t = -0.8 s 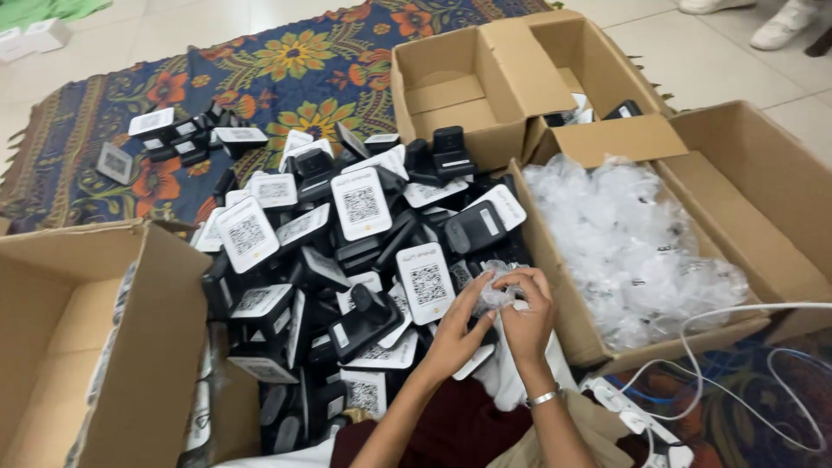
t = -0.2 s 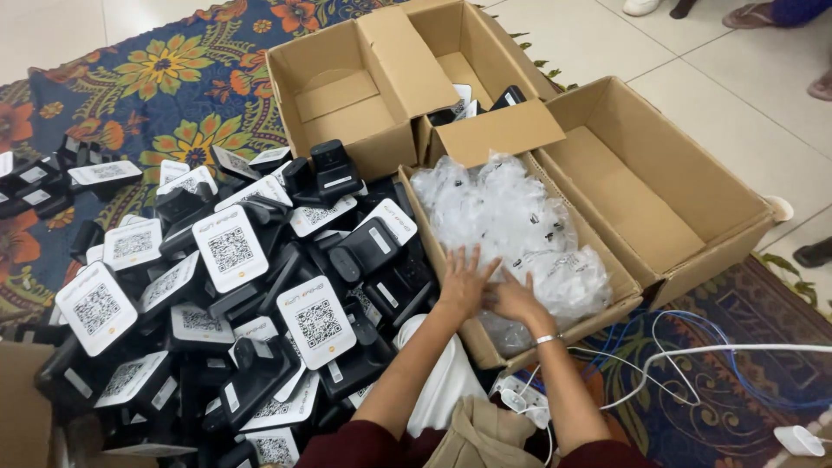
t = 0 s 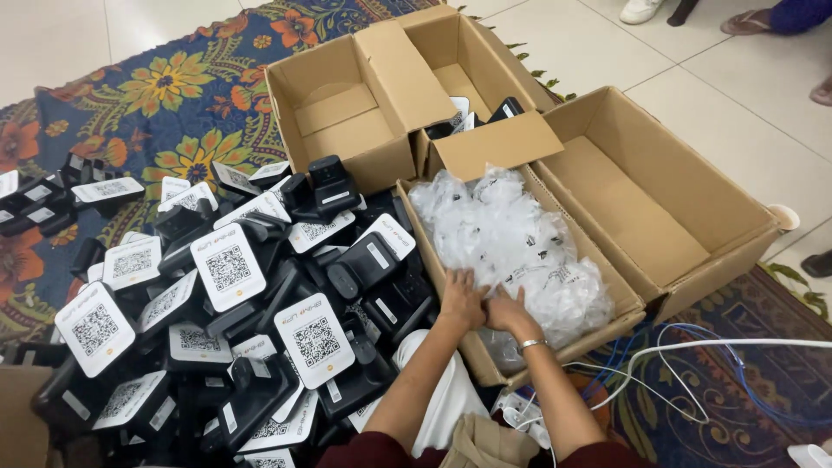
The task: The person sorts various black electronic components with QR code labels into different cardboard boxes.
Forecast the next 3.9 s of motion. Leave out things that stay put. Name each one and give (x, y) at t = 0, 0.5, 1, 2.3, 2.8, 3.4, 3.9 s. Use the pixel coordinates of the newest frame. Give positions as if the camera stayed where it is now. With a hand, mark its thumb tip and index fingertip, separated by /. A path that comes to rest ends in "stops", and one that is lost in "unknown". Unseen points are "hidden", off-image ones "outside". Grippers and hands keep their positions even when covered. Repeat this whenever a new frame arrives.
left hand: (486, 305)/(487, 279) (479, 300)/(487, 285) (345, 379)/(345, 342) outside outside outside/(196, 436) outside/(179, 420)
right hand: (480, 322)/(481, 307) (482, 329)/(482, 319) (340, 371)/(336, 351) outside outside outside/(419, 449) outside/(324, 435)

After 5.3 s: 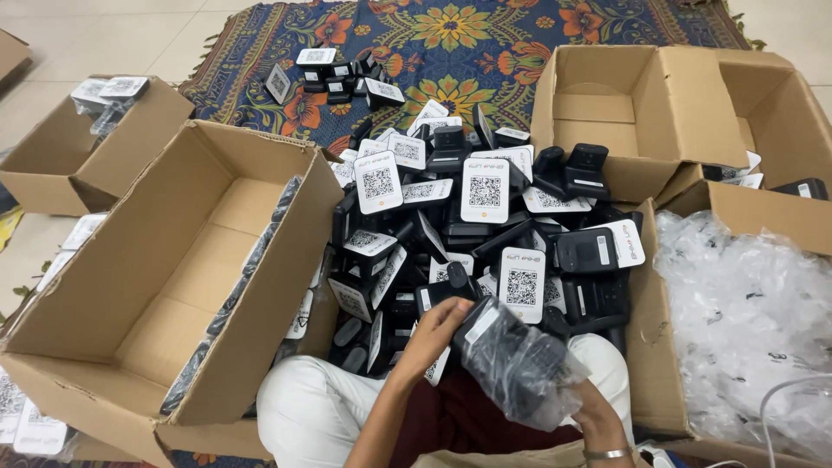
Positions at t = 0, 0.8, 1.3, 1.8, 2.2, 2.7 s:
black QR code device: (510, 360) (483, 302) (498, 291) (446, 209) (416, 184) (416, 184)
clear plastic wrapper bag: (523, 368) (529, 322) (563, 325) (551, 326) (558, 323) (531, 326)
left hand: (464, 306)/(476, 309) (455, 267)/(443, 280) (501, 279)/(482, 271) (416, 211)/(411, 223) (417, 217)/(425, 218) (518, 338)/(519, 313)
right hand: (554, 380)/(543, 358) (550, 331)/(546, 317) (587, 336)/(581, 312) (573, 349)/(569, 319) (571, 353)/(581, 315) (540, 342)/(550, 308)

